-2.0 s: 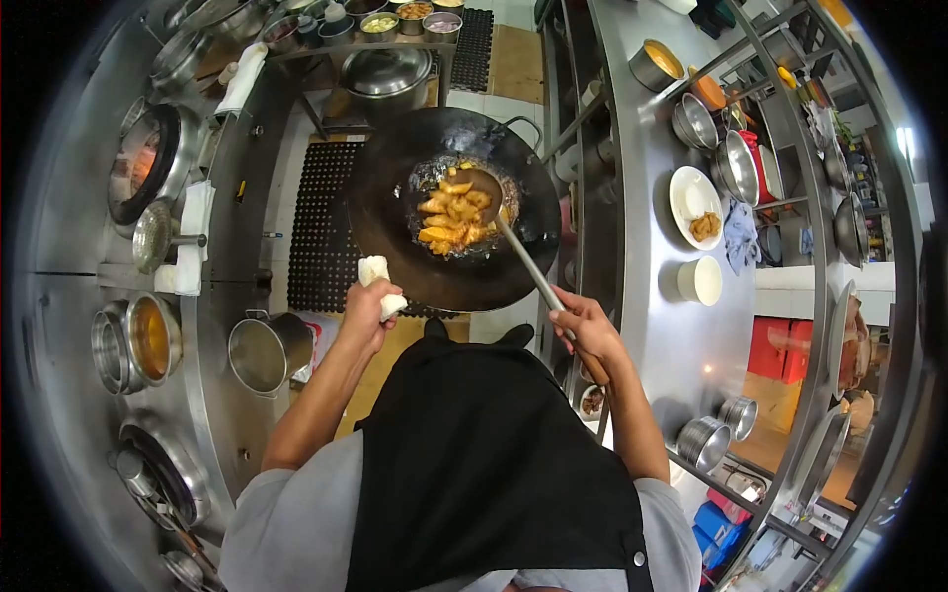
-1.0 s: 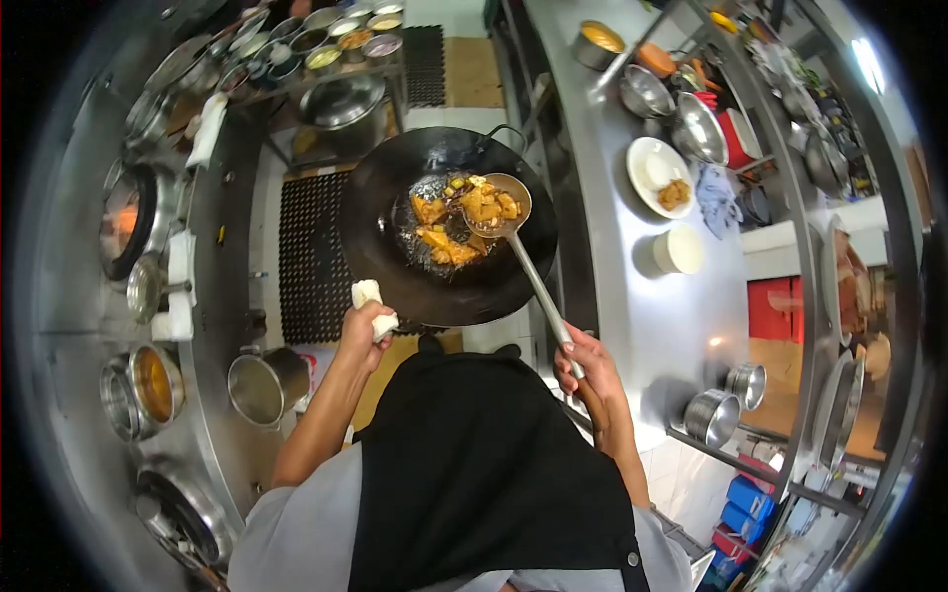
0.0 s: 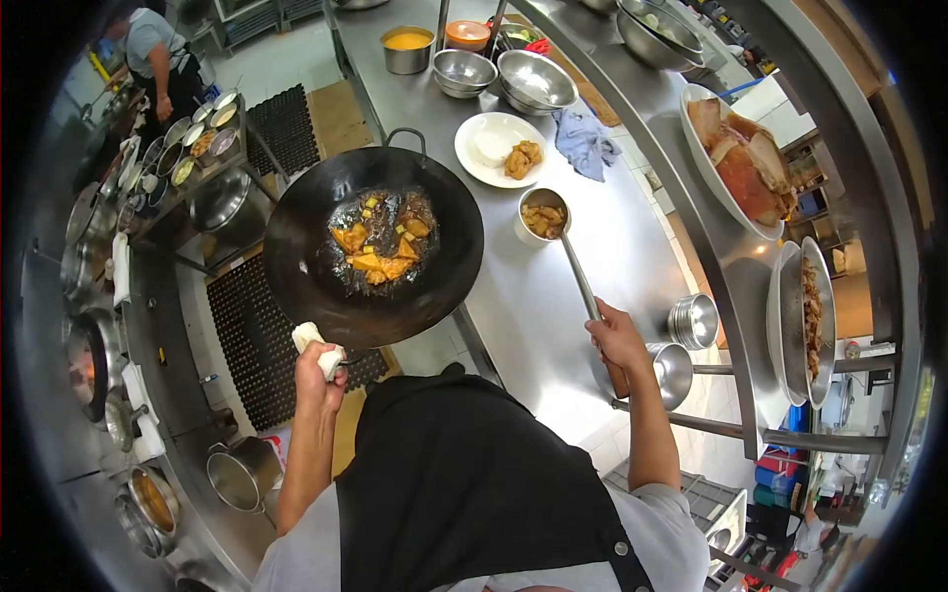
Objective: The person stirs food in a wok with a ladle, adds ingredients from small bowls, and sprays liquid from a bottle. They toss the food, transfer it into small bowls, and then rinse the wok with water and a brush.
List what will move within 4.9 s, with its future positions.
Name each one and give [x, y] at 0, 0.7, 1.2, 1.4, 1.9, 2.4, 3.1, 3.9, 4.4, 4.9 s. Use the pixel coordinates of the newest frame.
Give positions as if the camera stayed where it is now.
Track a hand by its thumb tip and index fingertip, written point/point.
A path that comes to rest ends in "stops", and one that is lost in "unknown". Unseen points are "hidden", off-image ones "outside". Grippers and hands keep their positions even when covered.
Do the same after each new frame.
black wok: [375, 244] [293, 293] [253, 299] [246, 306] [266, 332] [259, 319] [255, 321] [332, 276] [340, 289] [291, 289]
long metal ladle with wooden handle: [578, 272] [477, 316] [333, 347] [291, 361] [300, 355] [353, 318] [272, 367] [552, 297] [557, 285] [370, 296]
folded white cloth: [315, 346] [260, 381] [248, 377] [249, 381] [247, 408] [244, 398] [240, 389] [282, 378] [301, 390] [272, 381]
left hand: [324, 340]/[326, 341] [268, 378]/[271, 378] [257, 372]/[255, 371] [256, 376]/[252, 373] [254, 404]/[255, 404] [251, 394]/[250, 393] [247, 387]/[247, 386] [290, 372]/[291, 369] [309, 384]/[310, 382] [283, 378]/[279, 375]
right hand: [591, 322]/[594, 299] [481, 382]/[480, 355] [352, 391]/[357, 363] [318, 396]/[315, 377] [330, 392]/[326, 372] [378, 352]/[374, 320] [312, 389]/[304, 379] [551, 352]/[564, 317] [546, 346]/[553, 313] [389, 342]/[391, 303]

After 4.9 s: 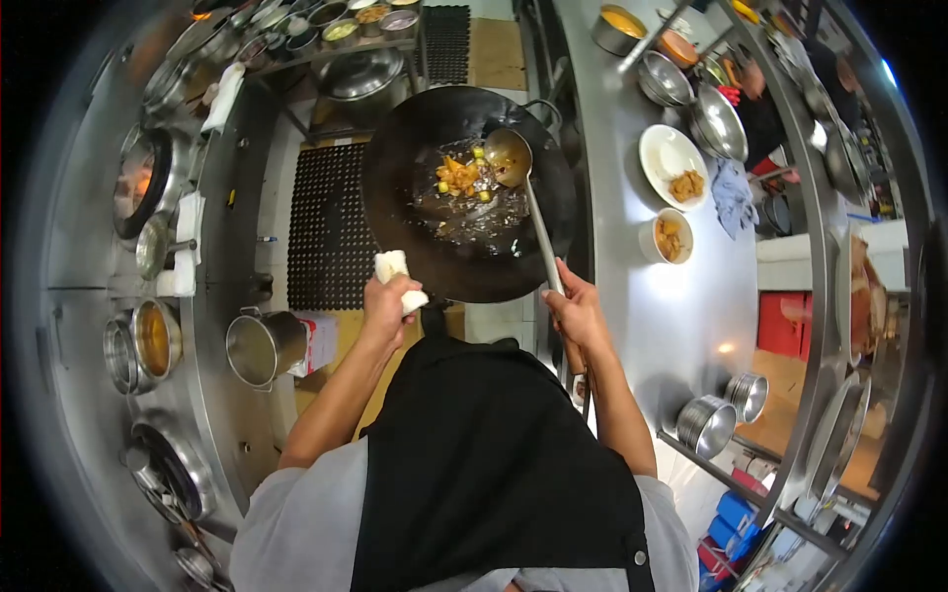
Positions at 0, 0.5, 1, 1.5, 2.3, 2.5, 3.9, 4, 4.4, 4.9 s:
black wok: [468, 194] [428, 178] [447, 174] [459, 176] [477, 175] [463, 169] [526, 168] [534, 167] [537, 171] [530, 167]
long metal ladle with wooden handle: [542, 240] [457, 224] [459, 235] [505, 239] [682, 308] [612, 268] [724, 256] [722, 252] [720, 241] [723, 241]
folded white cloth: [397, 277] [359, 242] [366, 224] [361, 235] [369, 228] [367, 228] [442, 237] [450, 238] stops
left hand: [413, 279]/[408, 273] [372, 244]/[369, 241] [379, 223]/[376, 225] [372, 234]/[372, 234] [383, 229]/[384, 231] [381, 229]/[380, 230] [456, 233]/[452, 234] [464, 233]/[460, 235] stops
right hand: [545, 292]/[556, 256] [476, 274]/[475, 247] [486, 293]/[479, 265] [536, 320]/[525, 285] [639, 341]/[665, 332] [585, 330]/[607, 305] [712, 301]/[720, 280] [712, 291]/[719, 273] [707, 277]/[720, 261] [707, 279]/[714, 263]

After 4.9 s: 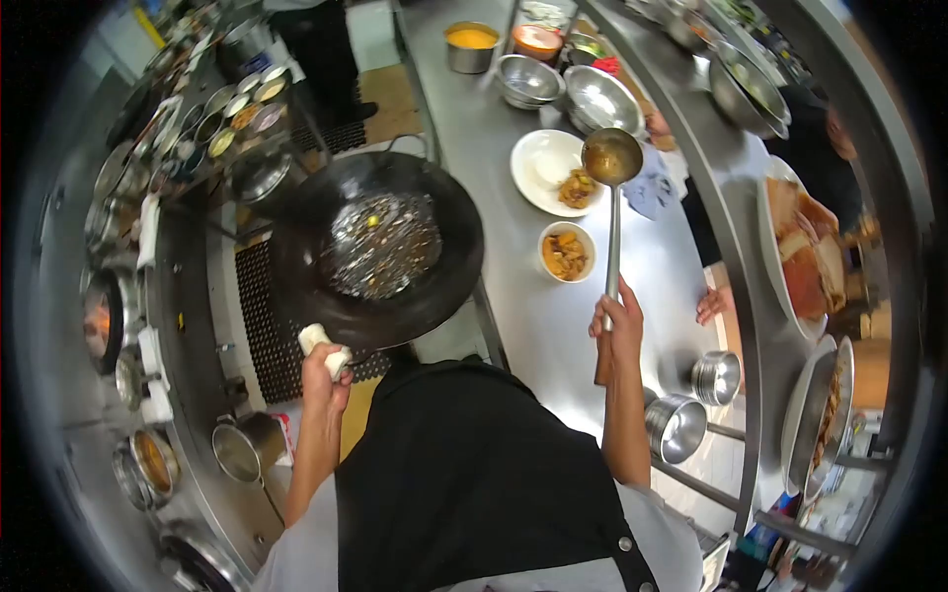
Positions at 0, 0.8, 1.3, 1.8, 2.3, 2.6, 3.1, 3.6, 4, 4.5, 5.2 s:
black wok: [376, 249] [311, 247] [249, 254] [229, 254] [214, 257] [218, 259] [224, 266] [201, 267] [251, 299] [313, 301] [326, 281]
long metal ladle with wooden handle: [613, 244] [396, 235] [304, 287] [297, 261] [312, 260] [308, 257] [243, 317] [274, 286] [233, 318] [598, 252] [618, 236]
folded white cloth: [321, 346] [280, 347] [229, 338] [216, 338] [209, 339] [213, 339] [216, 339] [212, 350] [230, 363] [292, 367] [302, 362]
left hand: [332, 341]/[332, 343] [290, 344]/[290, 342] [238, 338]/[238, 336] [224, 336]/[223, 332] [215, 334]/[216, 332] [221, 332]/[221, 332] [223, 332]/[224, 333] [221, 344]/[213, 337] [234, 352]/[231, 355] [294, 353]/[297, 357] [305, 347]/[307, 350]
right hand: [601, 295]/[612, 270] [423, 289]/[422, 250] [341, 339]/[335, 302] [332, 320]/[330, 284] [336, 319]/[337, 281] [327, 310]/[332, 274] [271, 348]/[270, 332] [293, 327]/[295, 298] [286, 354]/[274, 336] [590, 309]/[603, 277] [607, 280]/[621, 257]

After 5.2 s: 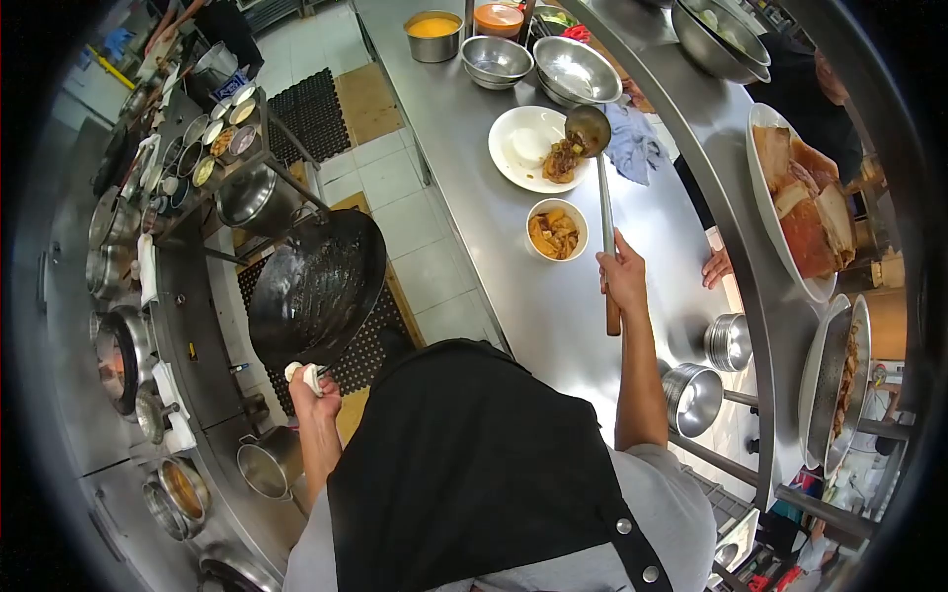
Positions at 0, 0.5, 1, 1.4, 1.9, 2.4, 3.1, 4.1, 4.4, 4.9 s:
black wok: [317, 293] [322, 289] [345, 263] [382, 230] [422, 202] [405, 124] [445, 76] [426, 127] [331, 256] [195, 339]
long metal ladle with wooden handle: [606, 207] [611, 209] [610, 265] [597, 305] [505, 259] [487, 212] [546, 112] [623, 212] [585, 216] [195, 311]
folded white cloth: [305, 376] [307, 372] [314, 366] [328, 339] [356, 306] [320, 215] [365, 135] [352, 214] [284, 355] [195, 417]
left hand: [306, 360]/[308, 363] [310, 357]/[312, 360] [320, 354]/[321, 357] [336, 332]/[337, 333] [370, 299]/[371, 298] [334, 211]/[329, 211] [383, 132]/[378, 132] [358, 203]/[365, 204] [288, 346]/[290, 346] [196, 408]/[198, 410]
right hand: [599, 254]/[612, 229] [610, 245]/[615, 226] [608, 330]/[615, 298] [591, 372]/[608, 338] [542, 351]/[549, 315] [553, 280]/[545, 249] [598, 179]/[595, 148] [630, 281]/[635, 257] [581, 288]/[580, 278] [225, 321]/[251, 321]

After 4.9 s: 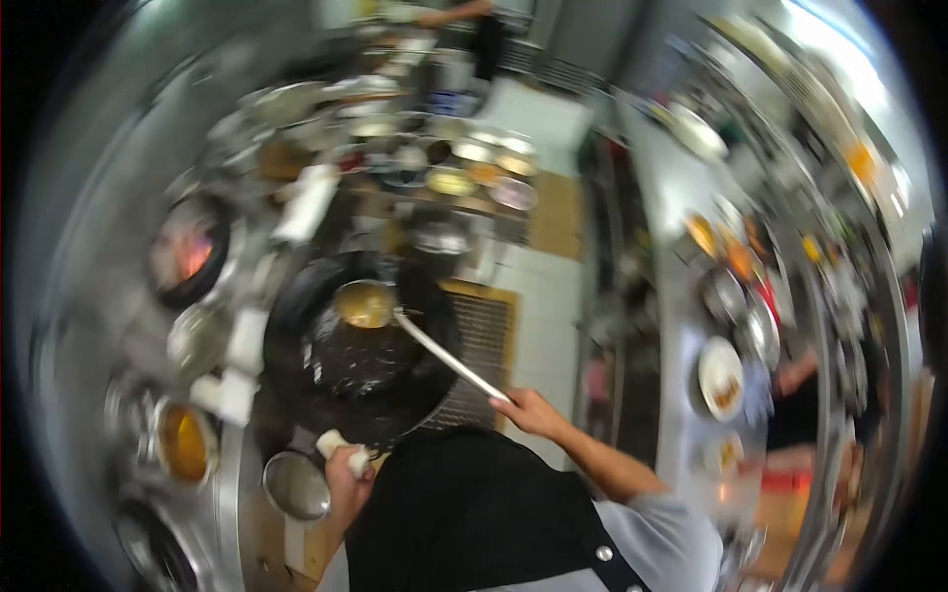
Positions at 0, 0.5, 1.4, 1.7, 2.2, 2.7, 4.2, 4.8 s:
black wok: [361, 349] [214, 316] [180, 248] stops
long metal ladle with wooden handle: [432, 348] [247, 268] [182, 177] [179, 169] [212, 167] [235, 142] [219, 138] [186, 224]
folded white cloth: [342, 450] [208, 404] [179, 277] [181, 279] [186, 307] [182, 290] [183, 275] [182, 248]
left hand: [351, 442]/[351, 445] [209, 390]/[210, 397] [181, 268]/[182, 273] [184, 270]/[186, 272] [179, 297]/[186, 298] [168, 294]/[182, 284] [192, 271]/[180, 273] [172, 242]/[184, 234]
right hand: [492, 397]/[509, 409] [302, 313]/[318, 328] [186, 179]/[188, 181] [197, 165]/[199, 164] [233, 185]/[230, 177] [233, 149]/[237, 151] [225, 140]/[227, 142] [199, 225]/[198, 231]

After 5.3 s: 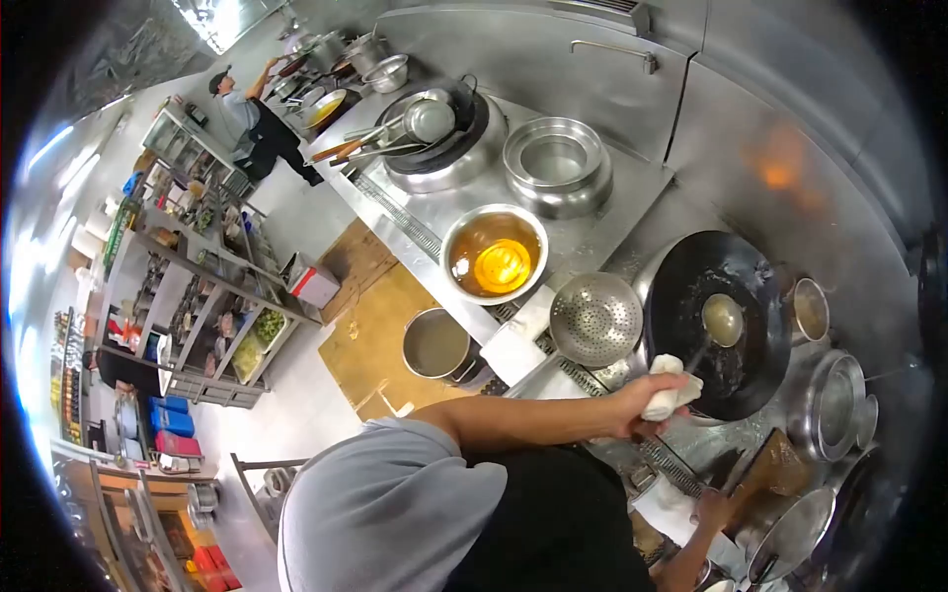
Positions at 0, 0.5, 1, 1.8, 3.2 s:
long metal ladle with wooden handle: [698, 358] [709, 354] [710, 353] [697, 325] [589, 306]
folded white cloth: [671, 388] [668, 383] [664, 387] [645, 354] [537, 392]
bamboo wok brush: [720, 478] [683, 492] [761, 317] [762, 295] [715, 348]
left hand: [684, 373]/[691, 389] [681, 369]/[686, 380] [678, 381]/[677, 387] [654, 353]/[650, 358] [535, 409]/[539, 383]
right hand: [711, 493]/[726, 485] [668, 508]/[682, 497] [761, 351]/[769, 349] [771, 318]/[770, 318] [722, 354]/[726, 361]

